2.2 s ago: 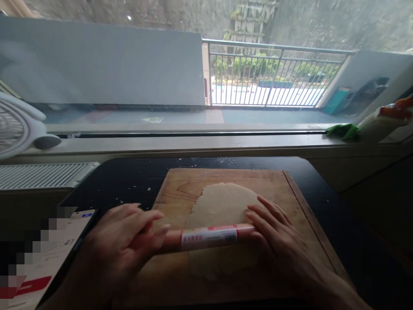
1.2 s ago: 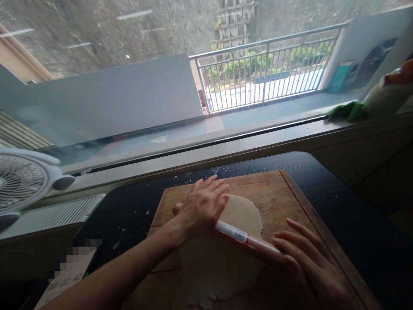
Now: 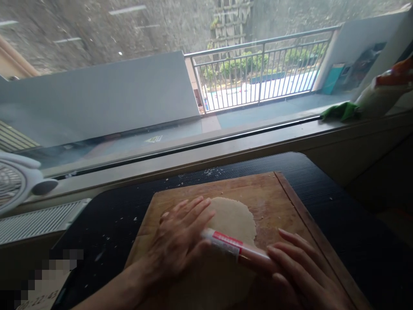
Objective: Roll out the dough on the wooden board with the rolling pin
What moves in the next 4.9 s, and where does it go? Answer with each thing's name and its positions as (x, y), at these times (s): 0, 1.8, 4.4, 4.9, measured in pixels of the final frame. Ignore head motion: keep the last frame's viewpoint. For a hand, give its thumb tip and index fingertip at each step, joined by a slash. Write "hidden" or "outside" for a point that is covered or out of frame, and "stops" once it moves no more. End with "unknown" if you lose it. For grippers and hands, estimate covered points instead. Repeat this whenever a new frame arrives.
wooden rolling pin with red and white label: (223, 242) (234, 229) (238, 235) (226, 265)
left hand: (210, 237)/(216, 211) (226, 190)/(225, 181) (230, 180)/(227, 170) (205, 248)/(210, 214)
right hand: (279, 276)/(273, 252) (282, 268)/(276, 244) unknown

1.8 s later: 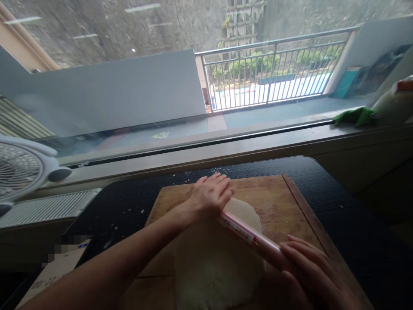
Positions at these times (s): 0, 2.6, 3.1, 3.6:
wooden rolling pin with red and white label: (240, 229) (243, 235) (231, 264) (229, 280)
left hand: (233, 190)/(231, 180) (237, 180)/(234, 169) (210, 246)/(216, 212) (203, 270)/(214, 232)

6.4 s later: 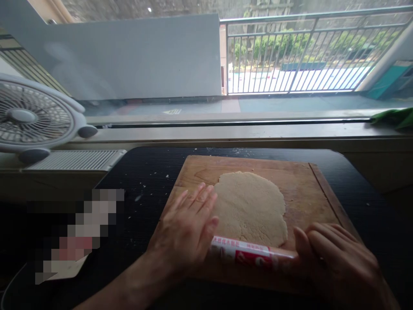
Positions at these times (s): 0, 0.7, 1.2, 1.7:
wooden rolling pin with red and white label: (244, 253) (243, 243) (242, 239) (239, 248)
left hand: (216, 220)/(219, 194) (215, 218)/(217, 192) (214, 221)/(217, 193) (219, 254)/(225, 213)
right hand: (298, 236)/(315, 261) (288, 218)/(305, 237) (283, 209)/(299, 229) (284, 218)/(299, 240)

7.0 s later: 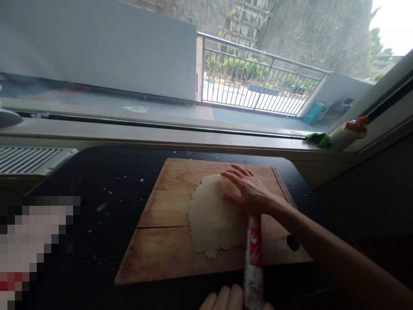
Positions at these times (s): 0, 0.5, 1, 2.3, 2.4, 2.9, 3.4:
wooden rolling pin with red and white label: (254, 250) (254, 250) (225, 227) (210, 220) (211, 225) (221, 225) (230, 236)
right hand: (226, 196)/(221, 175) (215, 193)/(213, 173) (235, 181)/(229, 167) (227, 181)/(225, 168) (230, 190)/(226, 176) (211, 174)/(210, 162) (247, 193)/(239, 184)

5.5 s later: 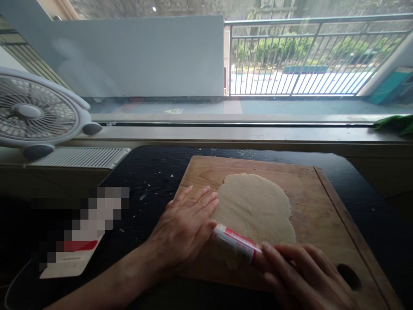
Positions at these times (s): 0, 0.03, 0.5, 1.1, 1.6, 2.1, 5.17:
wooden rolling pin with red and white label: (232, 241) (233, 237) (238, 230) (237, 230) (238, 229) (238, 235) (235, 225)
left hand: (213, 223)/(222, 200) (217, 217)/(225, 197) (229, 265)/(248, 224) (238, 262)/(251, 223) (237, 246)/(253, 225) (229, 236)/(243, 222) (220, 182)/(222, 170)
right hand: (275, 273)/(265, 250) (277, 268)/(266, 247) (280, 254)/(271, 237) (279, 254)/(270, 237) (281, 254)/(271, 240) (286, 273)/(273, 251) (292, 229)/(280, 220)

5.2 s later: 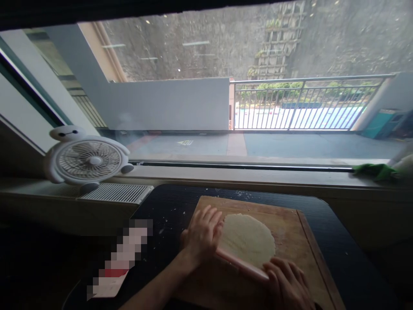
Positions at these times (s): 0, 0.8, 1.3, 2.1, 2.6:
wooden rolling pin with red and white label: (231, 260) (216, 242) (214, 251) (208, 248) (215, 261)
left hand: (221, 223)/(223, 212) (215, 252)/(214, 231) (201, 273)/(208, 246) (193, 273)/(200, 246) (203, 285)/(211, 254)
right hand: (272, 266)/(265, 258) (222, 206)/(222, 203) (224, 213)/(224, 202) (210, 205)/(213, 194) (228, 220)/(227, 210)

